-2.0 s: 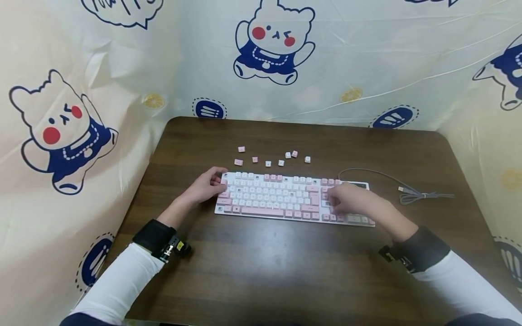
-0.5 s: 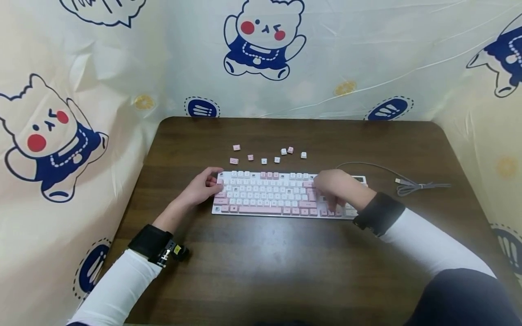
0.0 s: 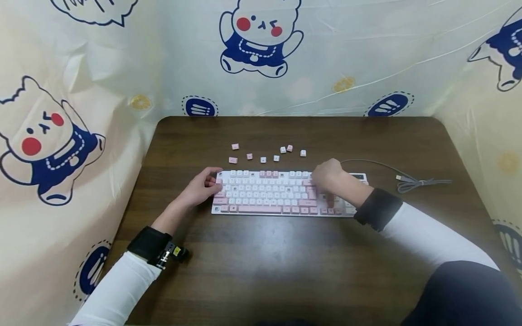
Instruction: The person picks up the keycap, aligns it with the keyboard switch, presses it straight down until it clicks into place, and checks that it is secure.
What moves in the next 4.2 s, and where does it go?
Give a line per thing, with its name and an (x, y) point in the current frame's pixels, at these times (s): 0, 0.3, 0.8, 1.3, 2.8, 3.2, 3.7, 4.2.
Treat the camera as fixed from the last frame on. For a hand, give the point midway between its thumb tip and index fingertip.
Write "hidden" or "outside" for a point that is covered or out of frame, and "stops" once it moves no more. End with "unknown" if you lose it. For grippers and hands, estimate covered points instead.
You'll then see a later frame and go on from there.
white keycap: (303, 153) (303, 153) (303, 153) (303, 153) (303, 158) (308, 165) (313, 176) (312, 177)
right hand: (320, 195) (321, 196) (318, 193) (314, 169) (295, 161) (300, 169) (306, 178) (305, 179)

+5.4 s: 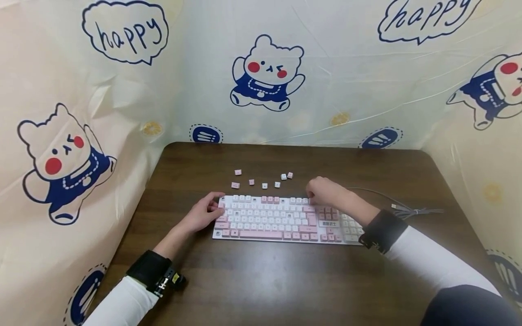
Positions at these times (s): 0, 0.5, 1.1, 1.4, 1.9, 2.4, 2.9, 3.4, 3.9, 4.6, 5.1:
pink keycap: (290, 175) (290, 175) (290, 175) (290, 175) (290, 175) (290, 175) (290, 175) (288, 175) (290, 178) (282, 195) (282, 198)
right hand: (303, 202) (302, 203) (302, 202) (303, 203) (304, 200) (295, 188) (288, 175) (282, 176) (283, 180) (276, 196) (275, 199)

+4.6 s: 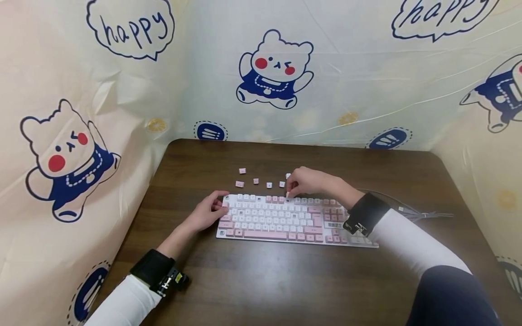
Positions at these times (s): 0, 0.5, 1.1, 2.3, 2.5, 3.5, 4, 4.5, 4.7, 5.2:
right hand: (281, 196) (280, 199) (280, 200) (279, 202) (279, 202) (303, 193) (335, 197) (312, 187) (292, 183) (276, 182)

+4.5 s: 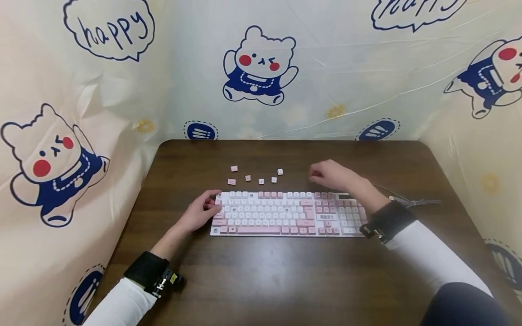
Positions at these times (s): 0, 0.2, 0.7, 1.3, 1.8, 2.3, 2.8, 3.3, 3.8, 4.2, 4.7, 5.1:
white keycap: (274, 180) (274, 180) (274, 180) (272, 181) (273, 182) (281, 190) (285, 205) (284, 207) stops
right hand: (302, 181) (283, 179) (267, 179) (264, 181) (263, 183) (272, 192) (276, 208) (275, 212) (275, 212) (275, 211) (276, 212) (280, 211)

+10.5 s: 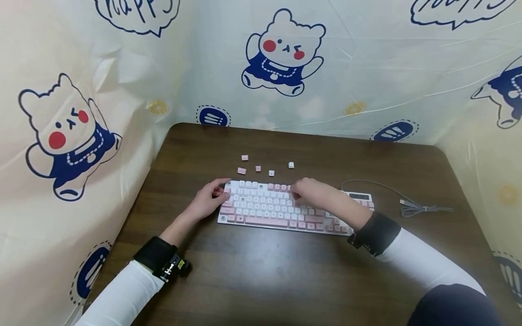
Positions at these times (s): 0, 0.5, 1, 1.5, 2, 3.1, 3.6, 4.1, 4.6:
right hand: (286, 204) (287, 205) (286, 204) (285, 202) (281, 199) (288, 202) (286, 186) (285, 194) (287, 194)

